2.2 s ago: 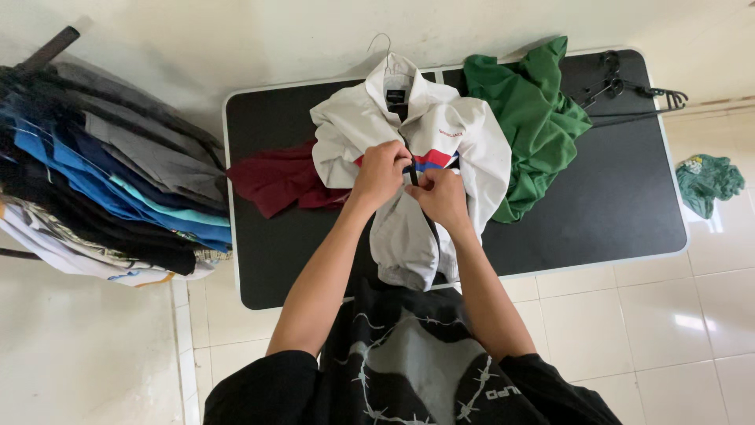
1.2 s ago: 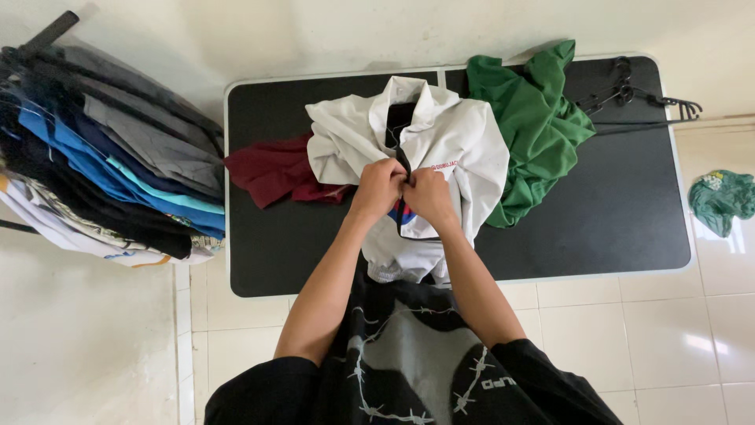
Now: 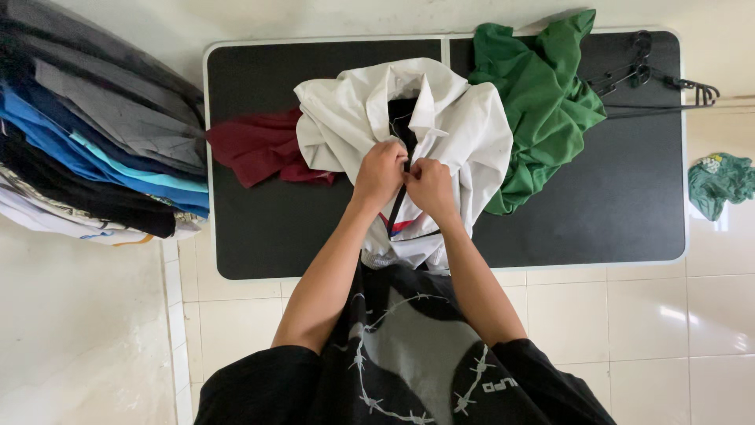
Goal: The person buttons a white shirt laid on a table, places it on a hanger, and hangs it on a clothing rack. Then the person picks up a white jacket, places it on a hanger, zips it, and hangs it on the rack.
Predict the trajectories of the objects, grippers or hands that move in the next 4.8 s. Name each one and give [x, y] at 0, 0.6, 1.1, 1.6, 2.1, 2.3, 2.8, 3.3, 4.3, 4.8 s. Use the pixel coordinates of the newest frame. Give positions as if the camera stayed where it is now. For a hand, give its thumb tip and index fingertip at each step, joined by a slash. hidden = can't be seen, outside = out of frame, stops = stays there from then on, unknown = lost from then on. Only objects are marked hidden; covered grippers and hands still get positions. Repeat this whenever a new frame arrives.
white jacket with red and blue stripe: [407, 156] [400, 151] [398, 144] [408, 171] [425, 215] [427, 233] [437, 223] [455, 215] [447, 228] [418, 256]
silver wire hanger: hidden hidden hidden [399, 70] [421, 96] [456, 81] [490, 56] [541, 42] [588, 21] [546, 55]
left hand: [402, 158]/[401, 157] [405, 154]/[400, 153] [384, 139]/[383, 136] [391, 42]/[383, 45] [413, 66]/[402, 71] [481, 71]/[465, 75] [472, 95]/[444, 13] [357, 151]/[347, 150] [295, 211]/[252, 224] [268, 241]/[239, 266]
right hand: [406, 174]/[412, 176] [400, 160]/[405, 160] [393, 155]/[405, 162] [437, 145]/[444, 143] [497, 117]/[502, 105] [475, 122]/[486, 108] [501, 101]/[506, 89] [547, 85]/[552, 76] [599, 56]/[618, 98] [551, 108]/[550, 127]

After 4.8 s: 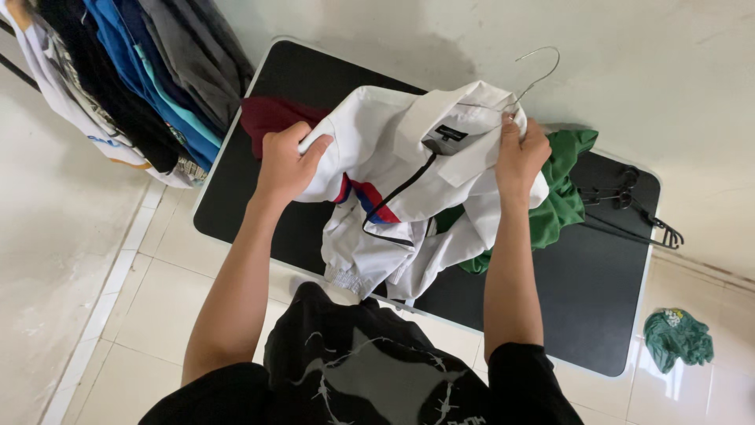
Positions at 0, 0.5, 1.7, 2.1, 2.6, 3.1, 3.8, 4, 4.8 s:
white jacket with red and blue stripe: [415, 189] [386, 193] [309, 274] [296, 321] [278, 343] [275, 339] [269, 350] [253, 355] [214, 333]
silver wire hanger: [512, 106] [428, 124] [358, 275] [344, 263] [328, 261] [288, 278] [239, 308] [225, 310] [144, 282]
left hand: [330, 138]/[304, 152] [319, 149]/[296, 125] [222, 269]/[213, 260] [204, 307]/[194, 306] [179, 320]/[165, 298] [241, 344]/[218, 312] [254, 316]/[243, 317] [235, 317]/[230, 316] [159, 286]/[148, 296]
right hand: [508, 114]/[508, 131] [431, 140]/[446, 157] [366, 306]/[374, 296] [355, 283]/[363, 294] [343, 276]/[354, 284] [309, 289]/[317, 293] [324, 297]/[324, 300] [316, 307]/[325, 299] [365, 294]/[361, 299]

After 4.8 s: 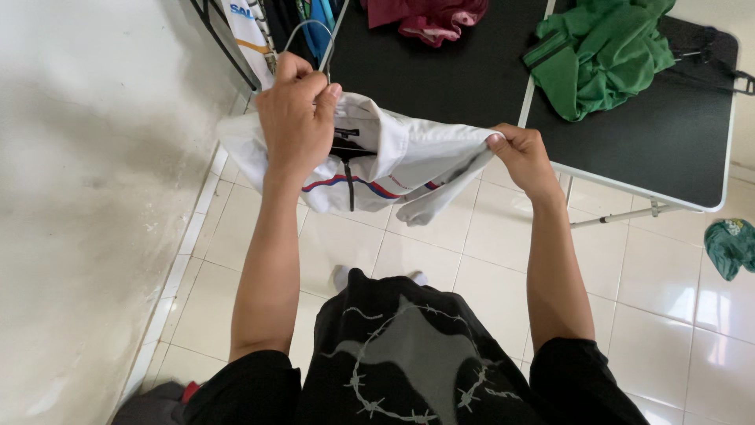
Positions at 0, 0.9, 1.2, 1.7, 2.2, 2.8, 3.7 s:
white jacket with red and blue stripe: [360, 159] [412, 184] [409, 189] [423, 186] [431, 176] [419, 181] [419, 167]
silver wire hanger: [323, 80] [436, 117] [436, 118] [444, 122] [473, 120] [491, 122] [522, 112]
left hand: [336, 86]/[323, 98] [445, 125]/[434, 131] [441, 121]/[430, 129] [444, 127]/[434, 131] [343, 162]/[338, 162] [353, 157]/[340, 162] [318, 148]/[310, 147]
right hand: [490, 137]/[482, 146] [467, 139]/[468, 133] [465, 127]/[472, 119] [434, 136]/[441, 137] [464, 127]/[473, 137] [469, 124]/[478, 137] [499, 114]/[506, 130]

